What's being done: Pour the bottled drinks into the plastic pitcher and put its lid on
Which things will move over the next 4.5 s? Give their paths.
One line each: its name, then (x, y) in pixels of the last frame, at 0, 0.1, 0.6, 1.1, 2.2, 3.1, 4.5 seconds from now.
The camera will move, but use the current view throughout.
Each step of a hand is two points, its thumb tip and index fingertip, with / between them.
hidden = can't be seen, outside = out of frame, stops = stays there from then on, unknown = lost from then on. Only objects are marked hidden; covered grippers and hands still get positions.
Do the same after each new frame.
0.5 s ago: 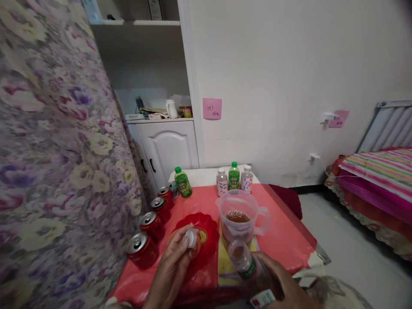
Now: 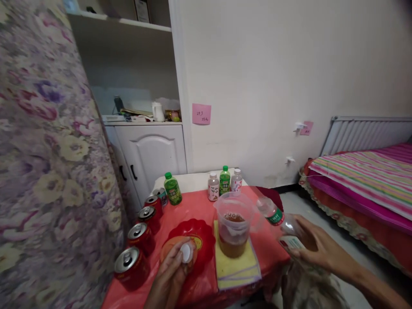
clear plastic bottle with green neck label: (288, 229) (290, 222) (283, 210) hidden (277, 203) (278, 201) (275, 203)
white bottle cap: (186, 253) (182, 254) (179, 255) (178, 258) stops
left hand: (183, 250)/(185, 241) (181, 253)/(180, 244) (174, 265)/(172, 250) (174, 258)/(173, 248) (175, 260)/(174, 248) (179, 264)/(175, 253) (177, 265)/(176, 250)
right hand: (290, 249)/(280, 219) (289, 239)/(279, 214) (286, 225)/(281, 199) unknown

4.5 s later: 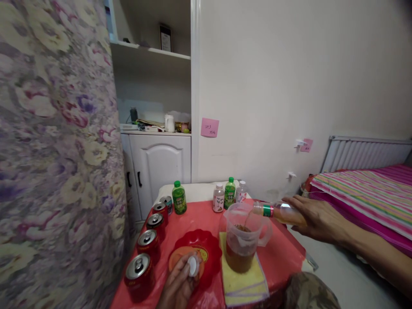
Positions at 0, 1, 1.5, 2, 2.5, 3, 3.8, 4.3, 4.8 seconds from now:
clear plastic bottle with green neck label: (285, 213) (283, 212) (283, 211) (283, 210) (284, 209) (283, 208) (282, 206) (279, 205) (275, 200)
right hand: (295, 219)/(282, 203) (296, 219)/(281, 201) (295, 216)/(281, 200) (296, 215)/(283, 198) (294, 215)/(283, 198) (292, 215)/(282, 197) (296, 211)/(278, 196) (291, 206)/(273, 194) (283, 198)/(266, 193)

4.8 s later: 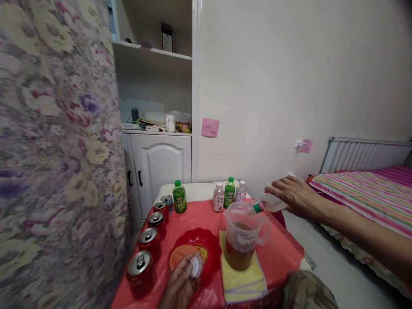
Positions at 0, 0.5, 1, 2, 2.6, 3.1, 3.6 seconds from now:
clear plastic bottle with green neck label: (274, 199) (268, 196) (266, 196) (271, 198) (278, 200) (246, 288) (245, 295)
white bottle cap: (195, 266) (196, 267) (197, 267) (202, 271) (207, 270) (211, 264) (227, 260)
left hand: (191, 265)/(192, 251) (193, 265)/(193, 255) (193, 264)/(195, 255) (199, 268)/(201, 259) (204, 267)/(204, 260) (209, 260)/(212, 255) (234, 261)/(231, 251)
right hand: (281, 198)/(265, 193) (267, 192)/(258, 192) (267, 191)/(255, 191) (276, 191)/(261, 190) (282, 206)/(273, 189) outside/(239, 271) (250, 308)/(232, 283)

